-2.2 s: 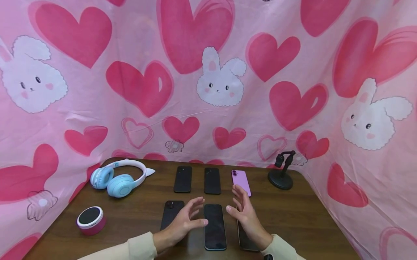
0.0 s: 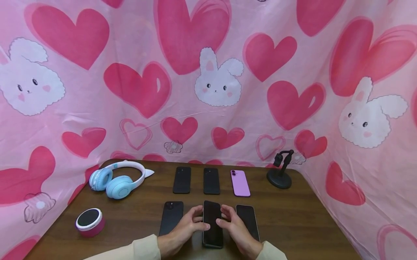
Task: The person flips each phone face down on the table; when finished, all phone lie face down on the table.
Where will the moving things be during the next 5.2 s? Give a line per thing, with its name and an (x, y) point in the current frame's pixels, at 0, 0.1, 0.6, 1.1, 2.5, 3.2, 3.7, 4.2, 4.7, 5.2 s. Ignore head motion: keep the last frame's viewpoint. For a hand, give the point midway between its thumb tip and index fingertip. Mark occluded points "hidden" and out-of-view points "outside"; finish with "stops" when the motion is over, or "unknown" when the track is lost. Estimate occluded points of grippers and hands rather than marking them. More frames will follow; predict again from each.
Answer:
left hand: (205, 218) (206, 216) (207, 210) (209, 207) (204, 217) (205, 215) (203, 215) (212, 213) (234, 218) (242, 219)
right hand: (219, 214) (218, 214) (215, 211) (217, 209) (221, 212) (219, 216) (220, 216) (227, 210) (242, 206) (252, 206)

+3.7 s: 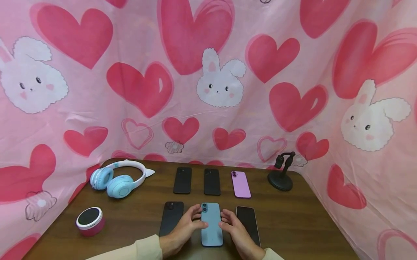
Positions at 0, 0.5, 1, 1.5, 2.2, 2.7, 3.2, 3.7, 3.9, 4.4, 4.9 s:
left hand: (204, 215) (213, 214) (235, 219) (242, 220) (243, 223) (243, 223) (241, 219) (241, 218) (241, 216) (244, 211) (247, 214)
right hand: (221, 217) (228, 211) (243, 207) (253, 207) (254, 214) (253, 213) (251, 212) stops

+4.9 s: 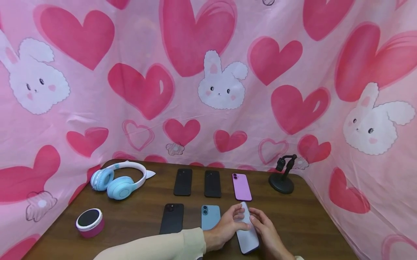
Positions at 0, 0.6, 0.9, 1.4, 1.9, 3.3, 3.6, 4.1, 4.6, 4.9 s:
left hand: (248, 217) (244, 225) (243, 226) (242, 224) (242, 223) (243, 223) (243, 224) (243, 225) (243, 225) (242, 220)
right hand: (251, 214) (255, 213) (256, 213) (254, 213) (254, 216) (255, 219) (253, 220) (254, 222) (255, 220) (257, 216)

